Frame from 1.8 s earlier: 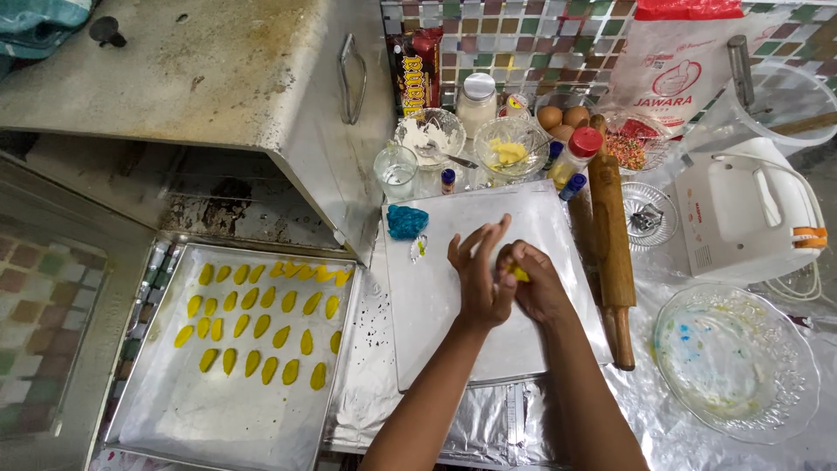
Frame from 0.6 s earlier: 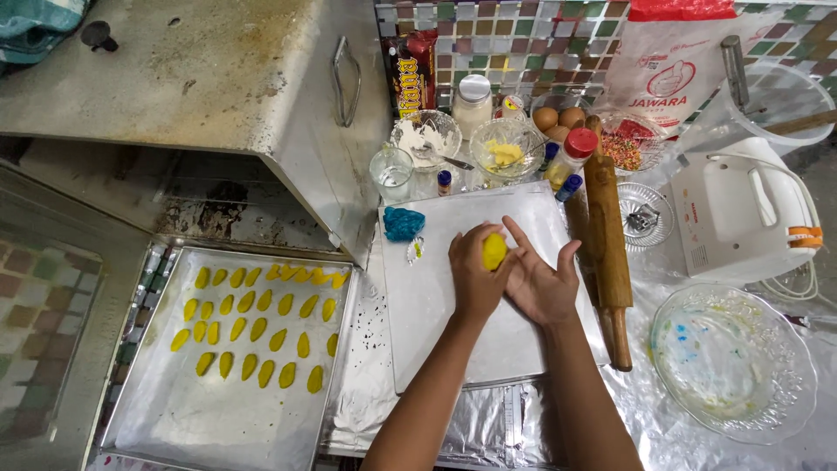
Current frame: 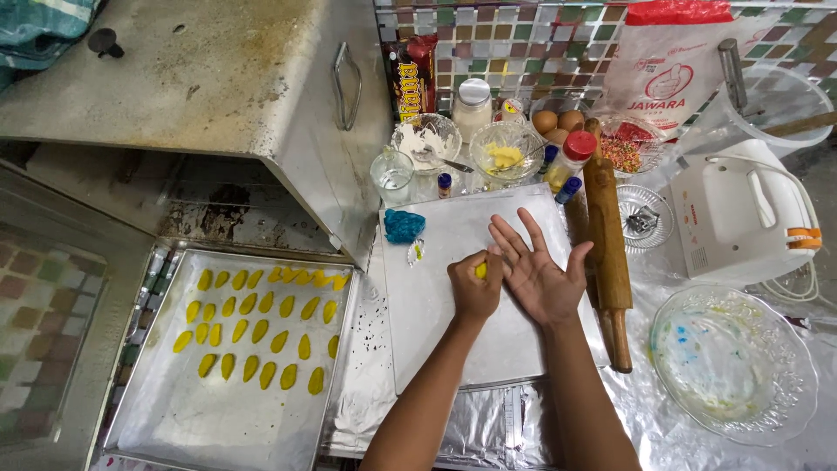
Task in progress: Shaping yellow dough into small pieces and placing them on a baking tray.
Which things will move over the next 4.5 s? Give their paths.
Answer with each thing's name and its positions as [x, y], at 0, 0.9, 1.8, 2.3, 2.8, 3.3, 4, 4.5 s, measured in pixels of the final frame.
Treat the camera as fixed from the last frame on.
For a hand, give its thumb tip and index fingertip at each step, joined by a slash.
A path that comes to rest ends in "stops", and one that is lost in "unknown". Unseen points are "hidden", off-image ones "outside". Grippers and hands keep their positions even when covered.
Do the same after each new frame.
yellow dough ball: [481, 271] [534, 261] [544, 255] [557, 270] [550, 261] [556, 280] [526, 252] [543, 252]
left hand: [496, 249]/[498, 277] [500, 265]/[490, 225] stops
right hand: [598, 246]/[521, 209] [535, 243]/[513, 237] [554, 241]/[545, 231] [576, 238]/[558, 282] [562, 240]/[551, 241] [594, 242]/[565, 285] [529, 244]/[526, 229] [551, 235]/[533, 235]

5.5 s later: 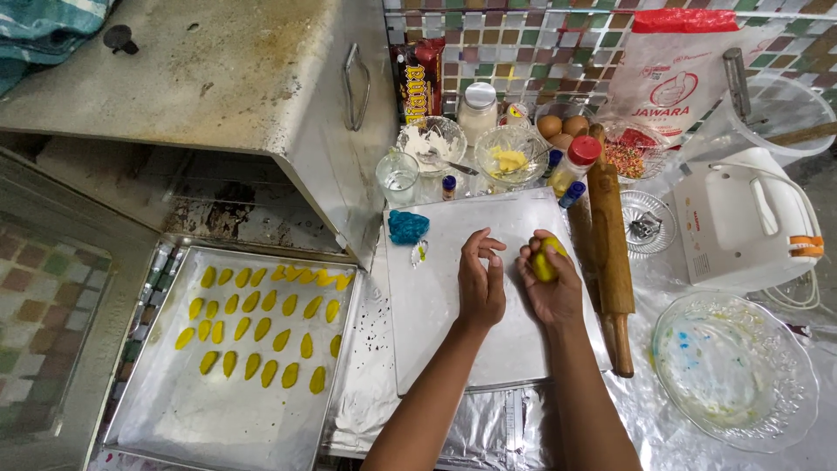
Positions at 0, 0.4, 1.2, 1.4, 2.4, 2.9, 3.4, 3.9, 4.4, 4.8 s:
yellow dough ball: [547, 259] [560, 279] [541, 257] [553, 273] [549, 259] [556, 284] [533, 249] [553, 282] [561, 277] [551, 262]
right hand: [548, 248]/[536, 230] [600, 247]/[563, 281] [543, 248]/[543, 239] [597, 242]/[558, 266] [570, 239]/[549, 241] [598, 248]/[566, 289] [541, 245]/[536, 228] [596, 245]/[561, 277] [583, 253]/[565, 279] [560, 245]/[557, 239]

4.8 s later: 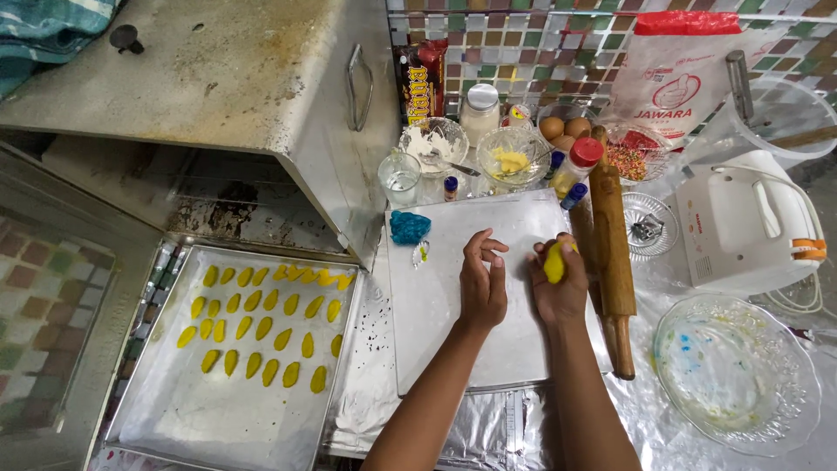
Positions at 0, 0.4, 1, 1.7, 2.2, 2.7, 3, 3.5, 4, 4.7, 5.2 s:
yellow dough ball: [555, 263] [557, 275] [555, 244] [545, 252] [537, 249] [549, 258] [565, 281] [544, 253] [567, 277] [541, 246] [557, 278]
right hand: [564, 246]/[561, 240] [590, 242]/[562, 271] [569, 243]/[571, 228] [545, 249]/[551, 237] [540, 252]/[545, 234] [572, 241]/[553, 230] [603, 246]/[573, 282] [560, 243]/[550, 229] [596, 245]/[570, 259] [548, 243]/[541, 229] [602, 245]/[561, 280]

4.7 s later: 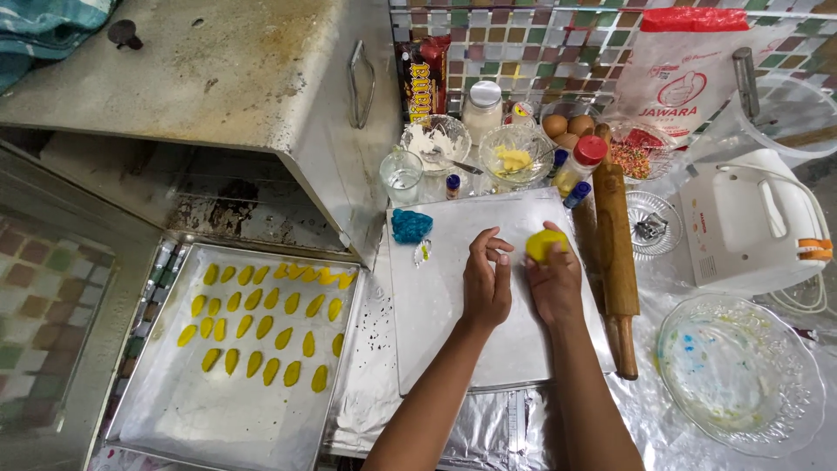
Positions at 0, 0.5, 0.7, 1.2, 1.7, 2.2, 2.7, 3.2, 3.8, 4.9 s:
yellow dough ball: [545, 245] [561, 277] [565, 277] [549, 261] [565, 281] [517, 248] [481, 264] [482, 275] [526, 256] [553, 249]
left hand: [500, 257]/[498, 233] [501, 258]/[499, 234] [501, 257]/[499, 232] [500, 256]/[498, 231] [500, 257]/[498, 232] [510, 253]/[511, 223] [500, 245]/[491, 251] [493, 245]/[500, 280] [517, 266]/[511, 221] [497, 252]/[492, 226]
right hand: [552, 241]/[545, 227] [607, 244]/[565, 279] [596, 246]/[567, 286] [554, 249]/[548, 241] [610, 247]/[572, 281] [562, 251]/[522, 221] [605, 250]/[544, 207] [604, 249]/[541, 212] [527, 245]/[512, 245] [574, 238]/[558, 227]

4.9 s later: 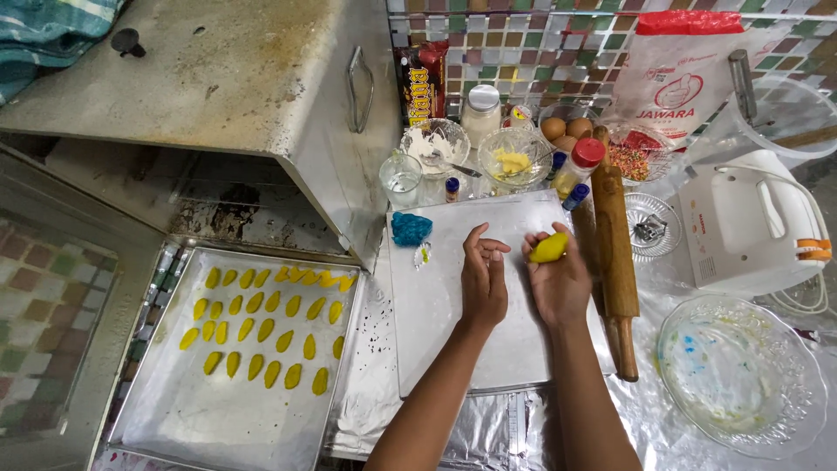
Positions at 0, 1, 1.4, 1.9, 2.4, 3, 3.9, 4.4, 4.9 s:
yellow dough ball: [549, 249] [515, 256] [499, 264] [497, 280] [506, 263] [547, 278] [497, 278] [514, 271] [552, 285]
left hand: [493, 252]/[488, 226] [527, 261]/[525, 234] [525, 256]/[508, 249] [518, 260]/[509, 280] [520, 275]/[515, 243] [516, 280]/[509, 244] [524, 259]/[517, 262] [538, 282]/[527, 240] [519, 272]/[515, 240]
right hand: [570, 238]/[554, 227] [566, 239]/[521, 226] [574, 248]/[512, 228] [581, 246]/[511, 219] [534, 260]/[502, 228] [568, 237]/[550, 282] [571, 250]/[521, 219] [543, 249]/[501, 223] [585, 242]/[559, 282]

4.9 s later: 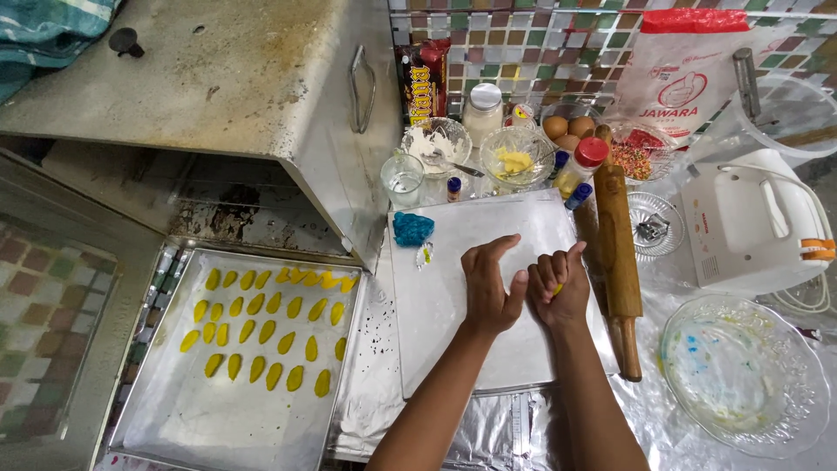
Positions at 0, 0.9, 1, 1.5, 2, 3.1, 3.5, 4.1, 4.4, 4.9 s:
yellow dough ball: [556, 285] [505, 282] [501, 284] [514, 276] [529, 267] [545, 251] [562, 275] [548, 247] [564, 265] [560, 265]
left hand: [523, 273]/[518, 240] [532, 268]/[524, 274] [518, 264]/[517, 280] [486, 257]/[499, 284] [528, 282]/[519, 227] [500, 261]/[497, 232] stops
right hand: [589, 242]/[562, 282] [602, 252]/[534, 213] [601, 253]/[532, 214] [578, 253]/[505, 226] [543, 244]/[525, 240] [561, 246]/[548, 223] [605, 241]/[567, 271] [569, 236]/[558, 224] [573, 246]/[575, 227] [579, 241]/[567, 290]

